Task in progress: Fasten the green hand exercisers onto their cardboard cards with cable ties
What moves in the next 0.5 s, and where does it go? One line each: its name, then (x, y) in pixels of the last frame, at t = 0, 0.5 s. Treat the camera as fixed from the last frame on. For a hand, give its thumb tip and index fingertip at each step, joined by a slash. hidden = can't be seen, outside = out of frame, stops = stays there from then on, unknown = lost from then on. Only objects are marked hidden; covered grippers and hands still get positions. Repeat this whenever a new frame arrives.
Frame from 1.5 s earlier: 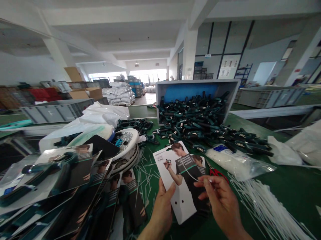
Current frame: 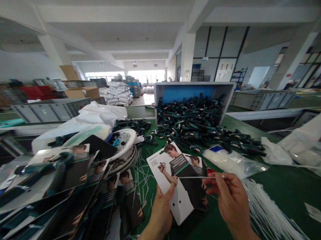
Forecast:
white cable tie: (198, 177) (193, 185)
left hand: (175, 181)/(164, 172) (179, 185)/(169, 175)
right hand: (216, 176)/(217, 177) (201, 184)/(200, 190)

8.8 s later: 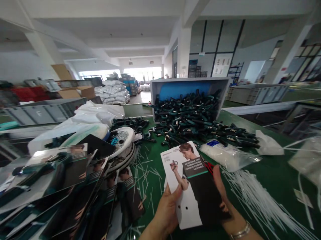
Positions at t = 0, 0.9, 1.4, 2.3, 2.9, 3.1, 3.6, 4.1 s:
printed cardboard card: (193, 185) (177, 173) (180, 169) (183, 174) (182, 172) (183, 173) (180, 172) (180, 168)
white cable tie: hidden hidden hidden hidden (248, 202) (233, 198) (195, 185) (193, 171)
left hand: (181, 185)/(176, 171) (171, 172)/(170, 166) (176, 171)/(171, 162) (174, 180)/(168, 167) (177, 178)/(169, 166) (178, 180)/(170, 170) (178, 180)/(170, 174) (178, 177)/(172, 172)

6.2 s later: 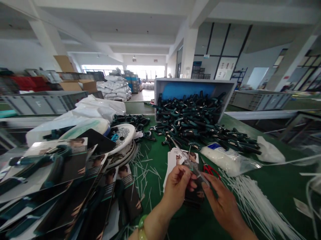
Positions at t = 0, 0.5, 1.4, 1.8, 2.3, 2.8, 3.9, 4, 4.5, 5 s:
printed cardboard card: (190, 167) (188, 165) (177, 172) (186, 177) stops
white cable tie: (188, 160) (187, 165) (168, 181) (173, 187) (173, 187) (173, 187) (180, 169) (184, 168) stops
green hand exerciser: hidden hidden hidden hidden (206, 133) (183, 165) (185, 178) stops
left hand: (189, 170)/(189, 173) (198, 174)/(195, 180) (169, 176)/(169, 179) (170, 182)/(168, 168) (173, 182)/(173, 167) (173, 183)/(166, 161) (181, 166)/(184, 164) (182, 167)/(184, 166) (181, 169)/(186, 168) (179, 171)/(187, 165)
right hand: (203, 185)/(199, 174) (203, 185)/(197, 174) (184, 188)/(176, 180) (188, 168)/(186, 164) (203, 133)/(202, 130) (179, 147)/(182, 156) (184, 170)/(184, 171) (185, 169)/(187, 170) (184, 170)/(189, 168) (182, 171)/(185, 166)

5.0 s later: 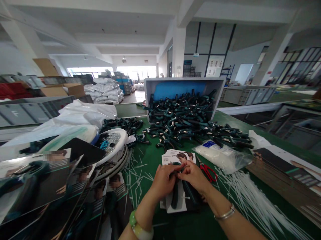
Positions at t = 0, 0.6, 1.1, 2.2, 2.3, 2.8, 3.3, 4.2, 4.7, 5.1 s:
white cable tie: (179, 171) (180, 171) (176, 175) hidden hidden (168, 193) (176, 191) stops
left hand: (175, 175)/(182, 168) (180, 169)/(180, 171) (174, 179)/(176, 173) (176, 176)/(174, 170) (171, 177)/(168, 170) (165, 193)/(163, 193) (169, 194)/(175, 190) (168, 197)/(176, 192) (169, 196)/(176, 193) (177, 194)/(179, 193)
right hand: (177, 175)/(181, 169) (180, 173)/(176, 171) (180, 177)/(176, 178) unknown

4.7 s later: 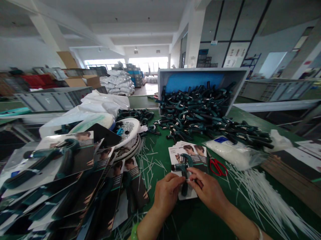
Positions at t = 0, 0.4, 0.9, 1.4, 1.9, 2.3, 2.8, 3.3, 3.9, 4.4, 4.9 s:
printed cardboard card: (189, 172) (189, 172) (189, 169) (192, 171) (194, 171) (195, 171) (198, 172) (198, 172) (198, 172) (196, 172) (196, 174)
white cable tie: (188, 179) (188, 178) (193, 174) (184, 177) (189, 176) (189, 178) (191, 173) (192, 168) (191, 167) (187, 173) (189, 177)
green hand exerciser: (188, 170) (188, 170) (189, 166) (189, 167) (191, 166) (191, 167) (194, 167) (193, 166) (194, 165) (192, 168) (191, 168)
red-handled scissors: (217, 166) (217, 166) (217, 166) (217, 166) (217, 166) (217, 166) (216, 163) (215, 179) (206, 174) (219, 189) (204, 177)
left hand: (179, 182)/(186, 179) (187, 181)/(189, 180) (188, 182)/(190, 177) (178, 178)/(177, 175) (183, 174)/(180, 170) (182, 174)/(180, 173) (193, 173)/(193, 174) (189, 168)/(190, 173) (191, 170)/(191, 173) (181, 171)/(176, 166) (183, 177)/(180, 175)
right hand: (190, 180)/(186, 169) (191, 182)/(185, 175) (199, 171)/(196, 172) (190, 182)/(190, 185) (192, 179)/(191, 183) (196, 181)/(195, 185) (217, 166)/(216, 164) (226, 184)/(211, 171) (213, 177)/(204, 170) (219, 200)/(210, 188) (206, 190)/(200, 181)

